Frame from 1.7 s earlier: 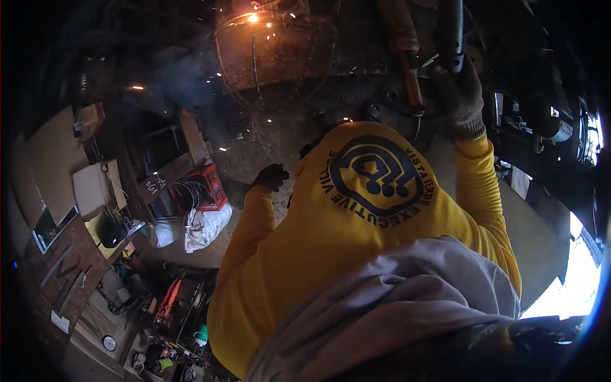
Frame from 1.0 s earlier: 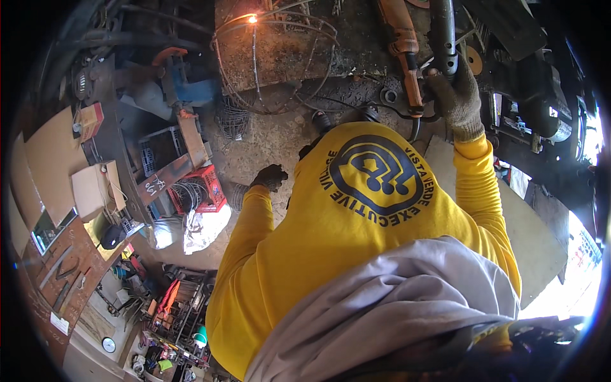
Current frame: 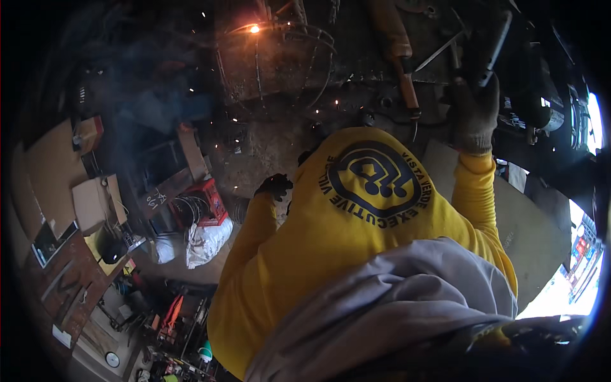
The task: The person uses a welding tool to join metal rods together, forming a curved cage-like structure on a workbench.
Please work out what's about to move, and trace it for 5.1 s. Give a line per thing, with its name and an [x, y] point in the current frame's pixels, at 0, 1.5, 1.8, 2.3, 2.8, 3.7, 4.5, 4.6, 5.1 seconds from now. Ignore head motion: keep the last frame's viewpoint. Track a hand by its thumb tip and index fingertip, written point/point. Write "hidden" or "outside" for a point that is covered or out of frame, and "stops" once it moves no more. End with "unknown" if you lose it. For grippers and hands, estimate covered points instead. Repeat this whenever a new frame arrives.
welding electrode holder: [488, 55] [536, 111] [538, 120] hidden hidden hidden hidden hidden hidden
curved wire cage: [275, 67] [275, 67] [275, 67] [275, 67] [275, 67] [356, 61] [350, 61] stops
left hand: [288, 182]/[289, 182] [276, 190]/[279, 189] [278, 182]/[282, 182] [227, 138]/[229, 137] [235, 48]/[231, 34] [302, 42]/[298, 31] [265, 61]/[254, 46] [261, 64]/[250, 50] [256, 109]/[249, 99]
right hand: [455, 77]/[466, 65] [549, 128]/[551, 134] [547, 129]/[548, 138] [541, 132]/[546, 147] [383, 49]/[387, 36] [420, 59]/[422, 52] [430, 75]/[441, 66] [441, 81]/[452, 70] [471, 71]/[477, 72]

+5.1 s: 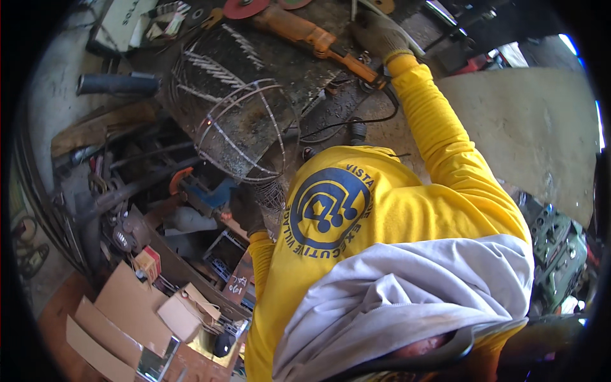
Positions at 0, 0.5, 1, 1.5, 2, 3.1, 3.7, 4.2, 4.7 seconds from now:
short metal rod: hidden hidden hidden hidden hidden [158, 144] [202, 160] [234, 141] [234, 117]
orange angle grinder: [315, 40] [315, 40] [315, 40] [315, 40] [315, 40] [288, 24] [290, 23] [297, 40] [297, 40]
left hand: [244, 192]/[236, 188] [289, 219]/[288, 214] [201, 173]/[197, 171] [201, 108]/[197, 102] [198, 105]/[195, 105] [167, 171]/[173, 166] [211, 203]/[203, 184] [244, 185]/[234, 171] [245, 157]/[238, 143]
right hand: [353, 24]/[362, 16] [352, 19]/[358, 6] [366, 15]/[373, 6] [390, 65]/[399, 48] [365, 74]/[377, 58] [332, 65]/[336, 48] [298, 27]/[297, 13] [304, 85]/[293, 60] [302, 103]/[289, 79]

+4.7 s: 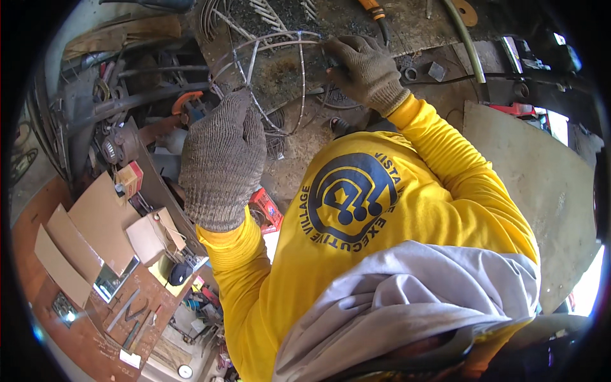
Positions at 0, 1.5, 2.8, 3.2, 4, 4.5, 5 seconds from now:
curved wire cage: [269, 79] [259, 93] [258, 99] [256, 102] [251, 107] stops
short metal rod: [252, 65] [246, 78] [238, 90] [237, 94] [229, 97] [226, 101] [227, 105]
left hand: [249, 112]/[247, 94] [250, 115]/[239, 101] [240, 129]/[227, 117] [239, 131]/[226, 119] [226, 142]/[214, 126] [222, 142]/[214, 127] [217, 145]/[210, 133]
right hand: [333, 71]/[330, 42] [310, 68]/[306, 40] [302, 66]/[296, 50] [300, 72]/[293, 55] [295, 68]/[289, 55] [296, 75]/[290, 58] [301, 79]/[298, 67]

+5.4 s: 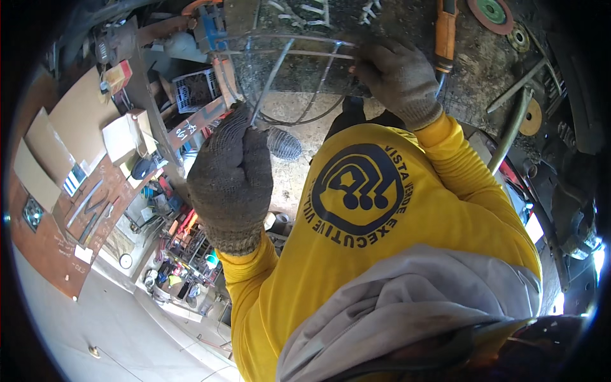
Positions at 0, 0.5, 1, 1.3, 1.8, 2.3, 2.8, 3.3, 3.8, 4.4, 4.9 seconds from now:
welding electrode holder: hidden hidden hidden hidden hidden hidden [548, 209] [565, 233] [575, 213] [566, 209] [589, 181]
short metal rod: [269, 81] [269, 81] [266, 84] [268, 83] [264, 78] [258, 74] [256, 54] [248, 57] [245, 64] [256, 55] [261, 54]
left hand: [252, 130]/[242, 109] [250, 133]/[241, 113] [251, 135]/[243, 116] [250, 133]/[242, 114] [248, 127]/[240, 108] [243, 108]/[233, 86] [228, 105]/[222, 85] [227, 92]/[218, 72] [239, 88]/[232, 74] [236, 85]/[229, 73] [248, 78]/[241, 70]
right hand: [359, 67]/[363, 54] [357, 68]/[360, 57] [385, 58]/[383, 45] [445, 86]/[426, 63] [467, 180]/[465, 150] [544, 217]/[547, 217] [542, 184]/[549, 194] [553, 214]/[548, 225] [558, 216]/[558, 213] [568, 234]/[569, 222] [575, 185]/[563, 165]

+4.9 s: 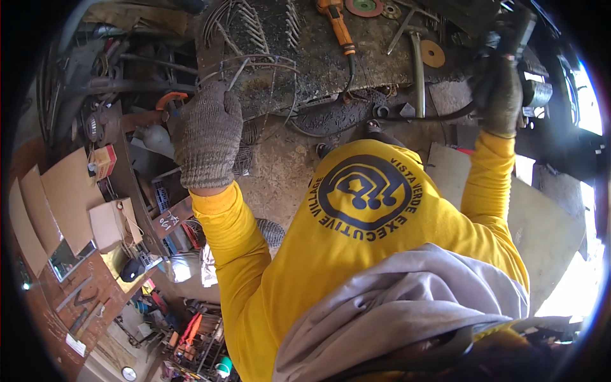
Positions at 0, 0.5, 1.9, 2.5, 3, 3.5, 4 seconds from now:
welding electrode holder: [511, 46] [446, 24] [417, 37] [348, 22] [307, 46] [312, 47] [401, 32]
short metal rod: [236, 76] [230, 88] [236, 84] [241, 79] [243, 77] [240, 80] [239, 84]
left hand: [227, 96]/[221, 94] [222, 113]/[214, 102] [231, 114]/[225, 101] [244, 104]/[235, 95] [247, 106]/[238, 97] [242, 110]/[233, 100] [241, 117]/[231, 106]
right hand: [506, 59]/[489, 58] [453, 51]/[433, 42] [427, 62]/[415, 61] [344, 36]/[331, 36] [297, 72]/[293, 63] [300, 73]/[298, 63] [399, 63]/[391, 57]

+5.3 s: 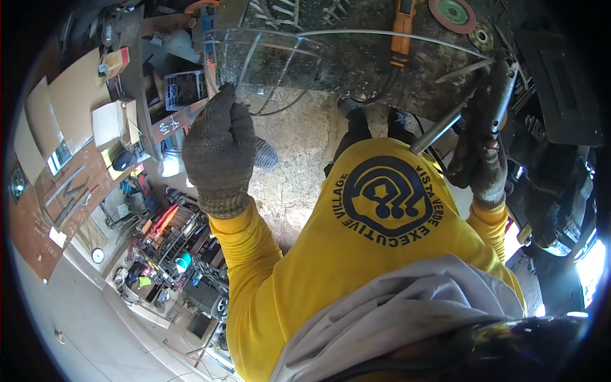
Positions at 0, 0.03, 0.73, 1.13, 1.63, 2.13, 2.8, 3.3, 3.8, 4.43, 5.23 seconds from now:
welding electrode holder: [495, 100] [494, 99] [478, 100] [472, 97] [470, 94] [477, 106] [485, 111] [453, 105] [465, 95] [465, 88] [479, 103]
short metal rod: [245, 62] [246, 64] [246, 58] [246, 59] [243, 60] [242, 60] [241, 60] [240, 61] [234, 63] [230, 70] [234, 57]
left hand: [239, 106]/[232, 89] [238, 106]/[231, 90] [236, 103]/[228, 85] [235, 103]/[228, 84] [232, 103]/[226, 86] [231, 102]/[225, 84] [234, 101]/[226, 87] [236, 99]/[226, 85] [231, 100]/[221, 86] [229, 99]/[222, 85] [222, 99]/[211, 85]
right hand: [494, 145]/[470, 116] [493, 146]/[468, 117] [473, 136]/[459, 116] [466, 132]/[453, 116] [463, 130]/[451, 110] [464, 143]/[456, 113] [461, 149]/[481, 118] [446, 143]/[467, 116] [441, 140]/[465, 114] [447, 138]/[456, 120] [456, 148]/[456, 120]

